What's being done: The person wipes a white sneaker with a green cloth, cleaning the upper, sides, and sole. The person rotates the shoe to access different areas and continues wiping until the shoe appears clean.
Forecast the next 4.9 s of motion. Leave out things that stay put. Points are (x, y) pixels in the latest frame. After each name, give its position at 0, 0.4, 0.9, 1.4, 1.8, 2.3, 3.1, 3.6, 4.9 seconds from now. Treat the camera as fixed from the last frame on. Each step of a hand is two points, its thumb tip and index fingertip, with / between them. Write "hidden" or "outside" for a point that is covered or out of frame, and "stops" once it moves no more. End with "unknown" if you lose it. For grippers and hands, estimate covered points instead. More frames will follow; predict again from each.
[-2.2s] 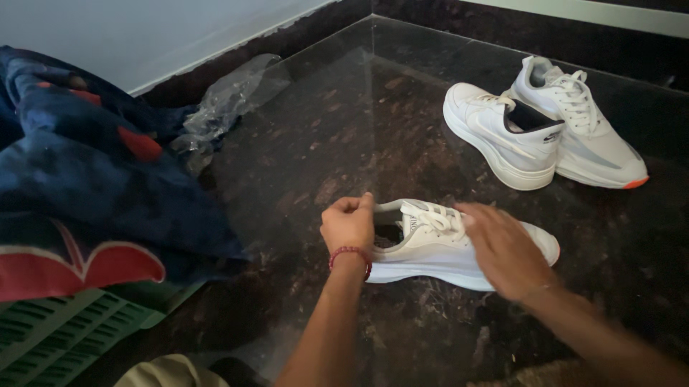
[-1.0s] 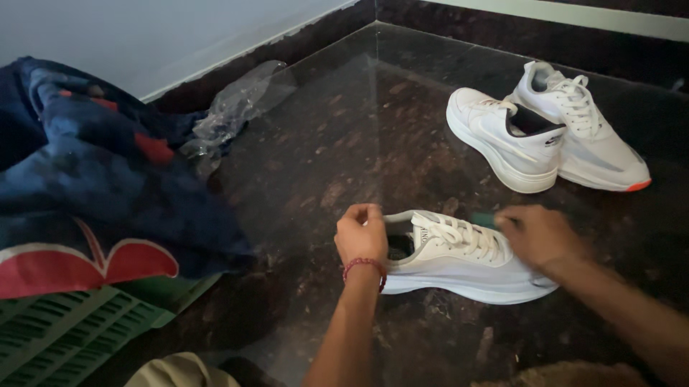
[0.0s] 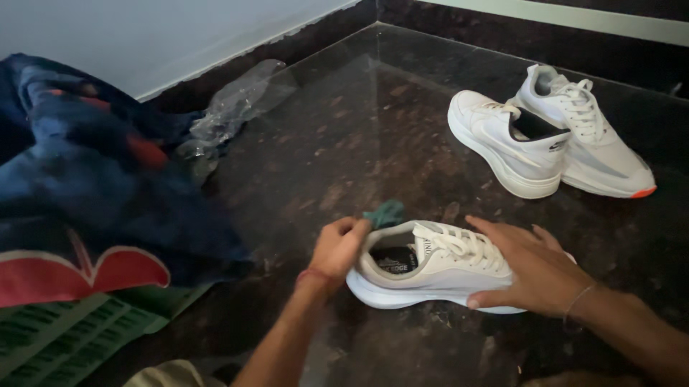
white sneaker with orange and mint sole: (447, 267) (455, 268) (451, 265) (454, 260) (450, 256) (450, 253) (446, 238) (453, 257) (497, 261)
green cloth: (383, 214) (387, 218) (339, 252) (355, 216) (338, 246) (350, 211) (408, 252) (468, 226) (505, 234)
left hand: (362, 228)/(365, 236) (375, 221)/(397, 215) (345, 262)/(352, 245) (338, 218)/(364, 224) (355, 259)/(343, 249) (334, 229)/(350, 230) (425, 254)/(414, 244) (462, 253)/(457, 217) (490, 323)/(439, 214)
right hand: (467, 304)/(466, 214) (466, 306)/(463, 228) (461, 300)/(463, 229) (457, 293)/(463, 225) (455, 289)/(466, 224) (454, 289)/(465, 223) (446, 255)/(470, 237) (482, 252)/(464, 191) (524, 252)/(513, 216)

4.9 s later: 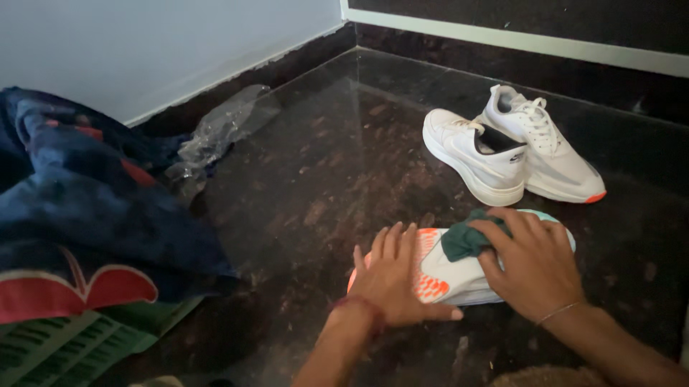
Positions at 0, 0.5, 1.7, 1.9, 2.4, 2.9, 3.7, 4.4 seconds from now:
white sneaker with orange and mint sole: (461, 263) (444, 253) (446, 240) (439, 248) stops
green cloth: (467, 239) (442, 233) (414, 238) (443, 233) (445, 211) (492, 191) (486, 208) (420, 232)
left hand: (457, 321)/(409, 223) (446, 310)/(398, 222) (437, 301)/(398, 219) (437, 301)/(398, 221) (448, 296)/(396, 218) (449, 294)/(396, 219) (447, 297)/(396, 222) (442, 299)/(399, 221)
right hand: (484, 254)/(474, 223) (458, 256)/(449, 233) (427, 265)/(413, 239) (463, 250)/(449, 229) (452, 246)/(445, 213) (509, 191)/(502, 171) (512, 218)/(498, 190) (433, 235)/(424, 223)

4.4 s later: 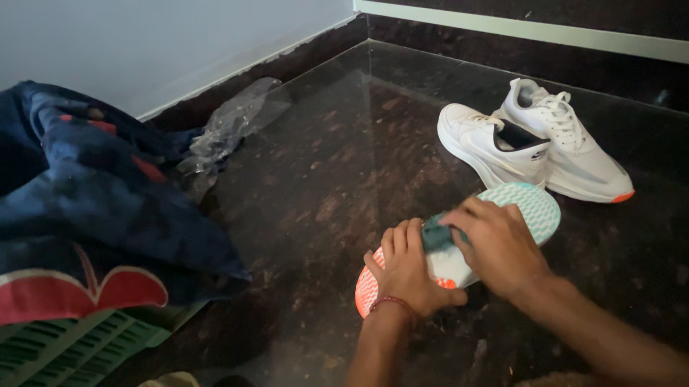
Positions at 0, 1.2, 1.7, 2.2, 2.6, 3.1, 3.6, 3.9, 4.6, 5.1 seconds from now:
white sneaker with orange and mint sole: (458, 249) (456, 244) (457, 245) (458, 242) (455, 241) (455, 244) (455, 248) (457, 245) (463, 261) (440, 297)
green cloth: (439, 233) (480, 199) (452, 227) (510, 191) (455, 249) (459, 209) (483, 185) (428, 212) (499, 213) (467, 274)
left hand: (461, 302)/(416, 220) (457, 295)/(416, 213) (458, 298)/(417, 214) (456, 296)/(416, 215) (457, 292)/(415, 214) (460, 296)/(416, 216) (459, 301)/(417, 219) (462, 302)/(415, 216) (435, 307)/(434, 221) (460, 248)/(423, 261)
right hand: (453, 237)/(443, 224) (503, 222)/(500, 187) (484, 264)/(459, 227) (542, 215)/(520, 178) (497, 279)/(454, 242) (499, 233)/(464, 198) (499, 204)/(500, 173) (454, 233)/(438, 197) (521, 220)/(522, 213) (476, 274)/(464, 276)

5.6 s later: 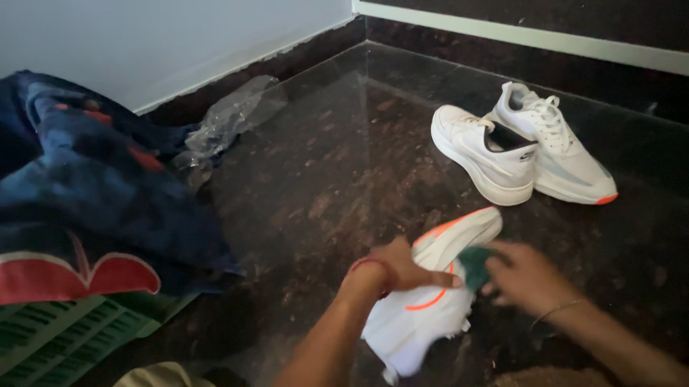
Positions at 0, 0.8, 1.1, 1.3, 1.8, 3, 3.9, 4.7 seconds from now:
white sneaker with orange and mint sole: (428, 290) (436, 242) stops
green cloth: (476, 267) (436, 208) (441, 225) (459, 208) (451, 235) (434, 213) (442, 240) (514, 230)
left hand: (457, 287)/(407, 255) (457, 272)/(420, 221) (457, 267)/(422, 217) (466, 284)/(420, 224) (464, 279)/(424, 222) (463, 286)/(426, 220) (462, 283)/(423, 223) (463, 290)/(425, 222)
right hand: (486, 258)/(476, 252) (445, 230)/(443, 199) (460, 255)/(449, 223) (469, 223)/(470, 193) (482, 258)/(467, 227) (444, 229)/(447, 212) (461, 255)/(452, 241) (527, 245)/(526, 229)

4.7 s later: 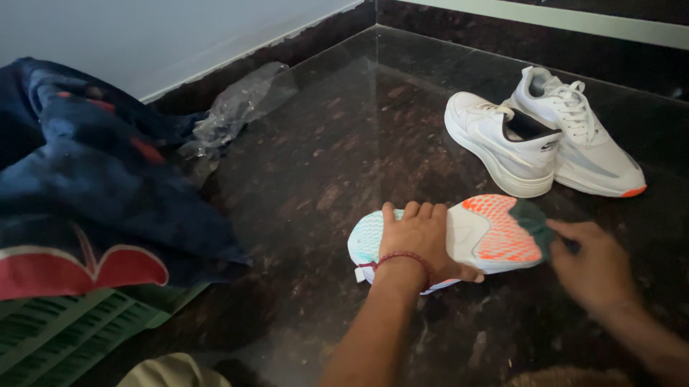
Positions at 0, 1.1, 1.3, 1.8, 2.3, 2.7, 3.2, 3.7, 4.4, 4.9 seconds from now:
green cloth: (533, 224) (488, 209) (511, 203) (512, 205) (517, 195) (515, 198) (521, 194) (474, 209) (482, 198) (462, 197)
left hand: (480, 287)/(439, 215) (477, 283)/(441, 211) (476, 282)/(439, 212) (475, 279)/(439, 208) (475, 275)/(438, 217) (475, 272)/(437, 214) (477, 276)/(439, 213) stops
right hand: (547, 240)/(545, 222) (510, 232)/(507, 213) (529, 224)/(528, 206) (528, 231)/(524, 210) (528, 217)/(531, 206) (525, 219)/(529, 208) (523, 213)/(517, 200) (490, 237)/(490, 215) (493, 228)/(498, 225) (460, 230)/(456, 204)

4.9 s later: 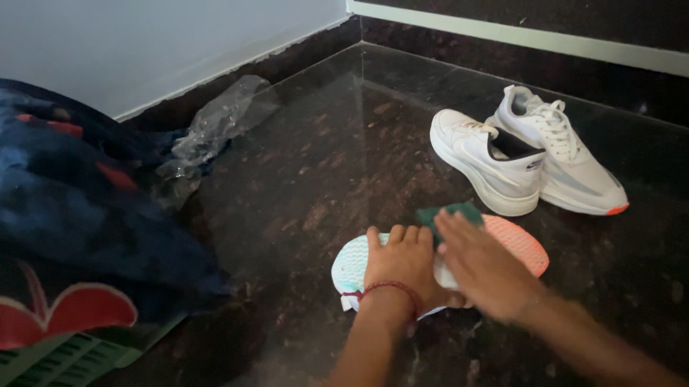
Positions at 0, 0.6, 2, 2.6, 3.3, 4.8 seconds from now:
white sneaker with orange and mint sole: (437, 266) (438, 266) (435, 266) (416, 313) (434, 318) (438, 259)
green cloth: (448, 218) (453, 223) (489, 225) (472, 263) (439, 282) (420, 240)
left hand: (465, 308)/(423, 235) (468, 306)/(422, 238) (470, 312)/(422, 242) (434, 261)/(396, 276) (399, 254)/(395, 249) (432, 308)/(409, 236)
right hand: (447, 252)/(442, 226) (457, 258)/(453, 228) (499, 245)/(497, 230) (476, 281)/(473, 256) (437, 307)/(438, 282) (439, 289)/(428, 252)

